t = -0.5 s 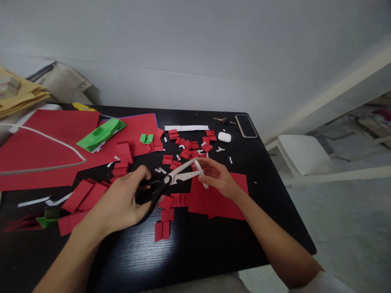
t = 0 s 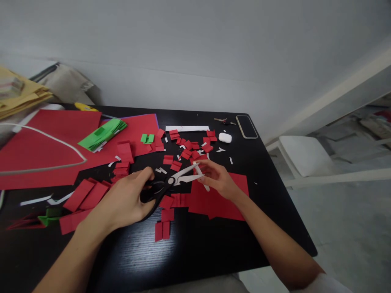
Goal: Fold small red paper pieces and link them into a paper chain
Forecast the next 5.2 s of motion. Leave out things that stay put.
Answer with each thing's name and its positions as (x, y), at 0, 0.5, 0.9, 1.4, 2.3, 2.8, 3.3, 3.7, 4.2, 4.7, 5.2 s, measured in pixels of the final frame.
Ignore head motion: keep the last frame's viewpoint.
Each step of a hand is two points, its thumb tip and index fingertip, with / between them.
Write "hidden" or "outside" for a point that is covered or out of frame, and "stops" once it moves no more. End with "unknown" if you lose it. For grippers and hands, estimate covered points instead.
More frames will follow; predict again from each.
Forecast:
black-handled scissors: (170, 181) (169, 176) (168, 175) (165, 174) (167, 181) (166, 181) (165, 178) (170, 183) (168, 176) stops
thin roll of white tape: (202, 177) (202, 177) (199, 178) (199, 175) (195, 180) (195, 181) (201, 175) (207, 173) stops
small white piece of tape: hidden hidden hidden hidden hidden hidden (188, 163) (194, 172) (197, 168) (190, 174) (176, 183)
left hand: (152, 193)/(149, 187) (152, 189)/(150, 182) (153, 188)/(149, 180) (152, 187)/(146, 184) (150, 192)/(145, 192) (146, 192)/(144, 192) (144, 190)/(142, 189) (148, 191)/(148, 189) (150, 185)/(148, 182) (153, 182)/(151, 178) (173, 182)/(173, 181)
right hand: (197, 178)/(194, 163) (200, 181)/(193, 162) (199, 187)/(193, 165) (200, 179)/(196, 162) (196, 185)/(189, 165) (196, 187)/(189, 166) (200, 181)/(193, 163) (201, 173)/(194, 167) (200, 173)/(200, 173) (196, 177)/(192, 172) (187, 197)/(177, 182)

